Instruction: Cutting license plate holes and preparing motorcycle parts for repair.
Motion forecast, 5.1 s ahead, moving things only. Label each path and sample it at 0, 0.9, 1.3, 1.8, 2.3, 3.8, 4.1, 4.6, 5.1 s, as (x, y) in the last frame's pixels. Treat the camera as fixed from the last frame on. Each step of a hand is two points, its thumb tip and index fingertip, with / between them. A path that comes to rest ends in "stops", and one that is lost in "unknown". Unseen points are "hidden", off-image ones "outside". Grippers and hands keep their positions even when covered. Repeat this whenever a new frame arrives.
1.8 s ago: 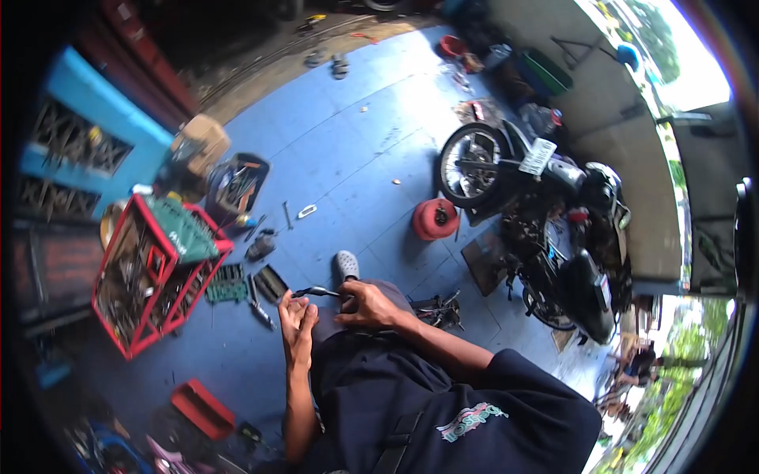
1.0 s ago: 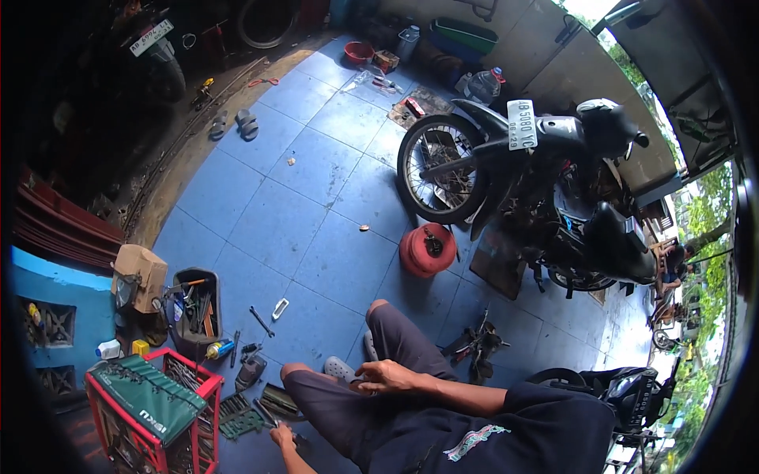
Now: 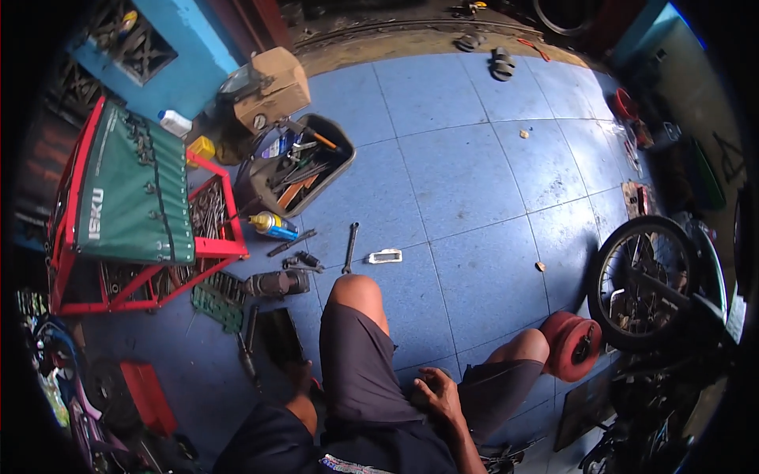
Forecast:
orange-handled scissors: hidden hidden hidden hidden (99, 230) hidden hidden (669, 43) hidden
left hand: (293, 364)/(290, 364) (314, 370)/(307, 369) (328, 373)/(321, 372) (344, 408)/(336, 407) (311, 383)/(303, 384) unknown

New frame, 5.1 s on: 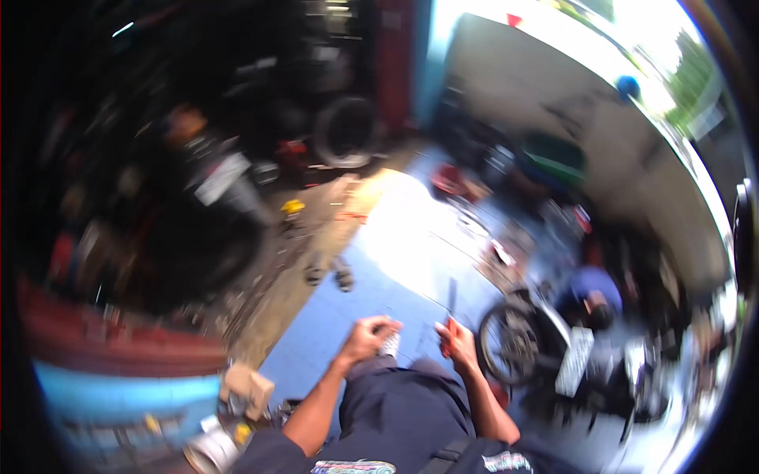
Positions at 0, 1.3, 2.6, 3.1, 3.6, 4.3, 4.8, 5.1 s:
orange-handled scissors: (451, 320) (553, 279) (559, 269) (538, 263) (544, 256) (552, 248) (565, 248) (562, 247)
white-bordered license plate AB 4865 HC: hidden hidden hidden hidden hidden (601, 216) (602, 205) (594, 197)
small black motorcycle part: (379, 328) (532, 198) hidden hidden hidden hidden hidden hidden
left hand: (398, 327)/(398, 328) (540, 206)/(534, 206) (570, 210)/(567, 207) (568, 213)/(566, 210) (571, 212)/(570, 210) (592, 215)/(595, 212) (598, 207)/(599, 204) (585, 213)/(583, 210)
right hand: (436, 326)/(446, 335) (554, 270)/(545, 284) (562, 267)/(552, 264) (541, 260)/(531, 255) (546, 254)/(538, 248) (553, 246)/(547, 240) (565, 245)/(560, 242) (563, 245)/(557, 241)

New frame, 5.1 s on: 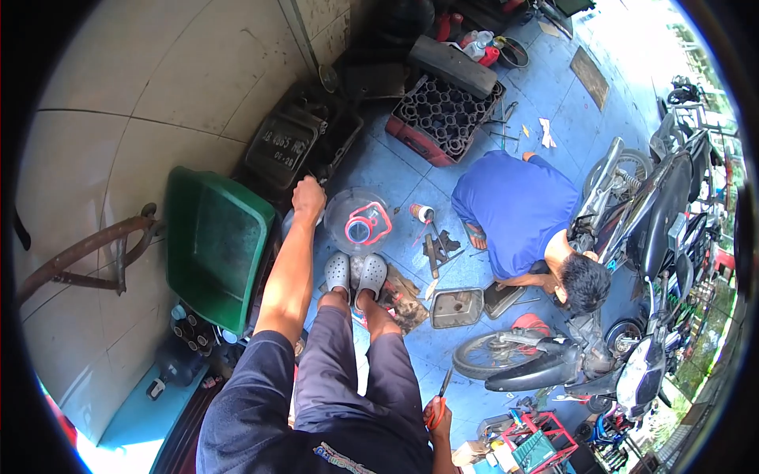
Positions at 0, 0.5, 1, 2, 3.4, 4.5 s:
orange-handled scissors: (440, 399) (438, 393) (450, 390) (590, 372) outside outside
black license plate AB 3115 TL: hidden hidden (338, 167) (387, 292) (55, 320) (169, 441)
small black motorcycle part: hidden hidden hidden (222, 402) outside outside
left hand: (321, 187)/(311, 185) (311, 186)/(308, 186) (322, 217)/(325, 205) (245, 394)/(236, 366) outside outside
right hand: (437, 398)/(430, 409) (435, 391)/(428, 402) (446, 387)/(440, 397) (553, 370)/(566, 354) outside outside

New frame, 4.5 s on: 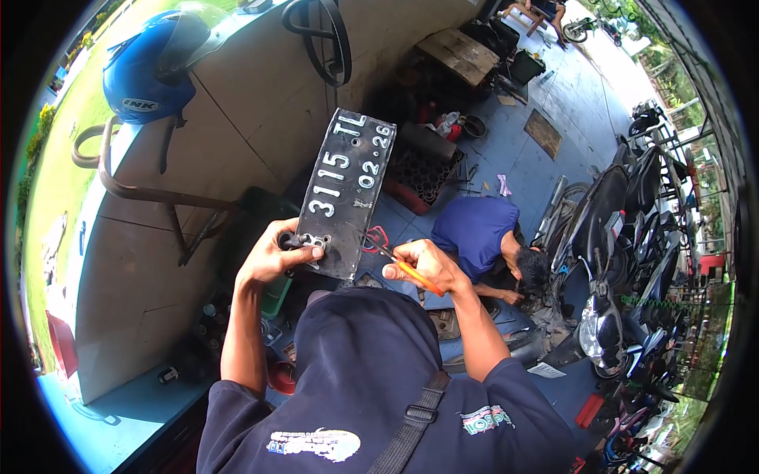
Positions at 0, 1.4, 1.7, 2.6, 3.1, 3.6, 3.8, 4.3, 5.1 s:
orange-handled scissors: (403, 264) (385, 266) (383, 264) (447, 223) (438, 299) (462, 300) (463, 296) (458, 303) (465, 324)
black license plate AB 3115 TL: (346, 193) (376, 189) (367, 185) (338, 224) (300, 207) (307, 193) (299, 189) stops
small black motorcycle part: (292, 241) (310, 238) (303, 238) hidden hidden hidden hidden hidden hidden
left hand: (324, 251)/(325, 237) (340, 232)/(336, 234) (332, 232)/(328, 233) (298, 252)/(295, 249) (301, 219)/(295, 221) (302, 201)/(301, 206) (322, 202)/(321, 204) (348, 213)/(343, 213) (347, 210)/(345, 210)
right hand: (382, 271)/(412, 274) (376, 262)/(388, 272) (367, 265)/(387, 270) (420, 229)/(432, 227) (423, 303)/(431, 304) (444, 303)/(452, 307) (445, 298)/(454, 302) (448, 305)/(453, 311) (454, 325)/(457, 334)

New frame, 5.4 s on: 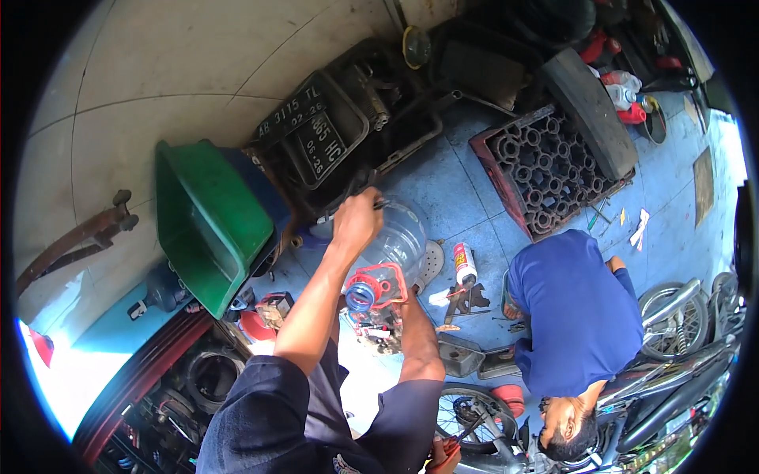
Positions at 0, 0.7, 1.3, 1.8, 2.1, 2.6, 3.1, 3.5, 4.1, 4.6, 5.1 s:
orange-handled scissors: (452, 444) (450, 454) (437, 465) hidden hidden hidden hidden hidden hidden hidden hidden
white-bordered license plate AB 4865 HC: (318, 142) (335, 141) (294, 202) hidden hidden hidden hidden hidden hidden hidden hidden
small black motorcycle part: hidden hidden hidden outside (71, 401) hidden hidden hidden hidden hidden hidden
left hand: (374, 208)/(374, 198) (335, 153)/(322, 159) (340, 214)/(331, 223) outside unknown

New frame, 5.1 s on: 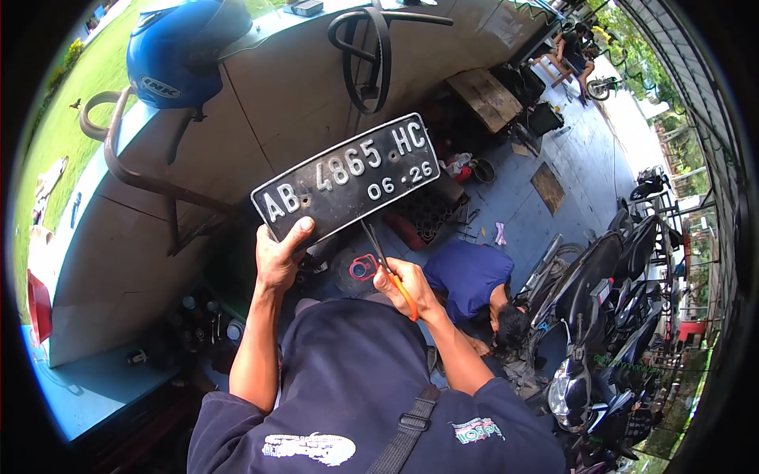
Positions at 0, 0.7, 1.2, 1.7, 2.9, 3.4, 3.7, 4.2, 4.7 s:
orange-handled scissors: (388, 268) (378, 259) (377, 257) (380, 254) (365, 263) (378, 281) stops
white-bordered license plate AB 4865 HC: (346, 181) (356, 186) (358, 185) (362, 189) (371, 192) (371, 203) (368, 206) stops
left hand: (310, 219)/(309, 212) (322, 226)/(320, 213) (326, 225)/(324, 213) (332, 230)/(329, 213) (324, 216)/(317, 196) (326, 237)/(323, 221) (332, 244)/(329, 227) (332, 247)/(329, 230) (332, 249)/(327, 223)
right hand: (372, 277)/(388, 281) (362, 254)/(376, 271) (359, 245)/(374, 266) (358, 251)/(376, 264) (359, 258)/(361, 274) (355, 291)/(374, 304) (354, 289)/(375, 291) (352, 286)/(378, 288) (358, 276)/(380, 291)

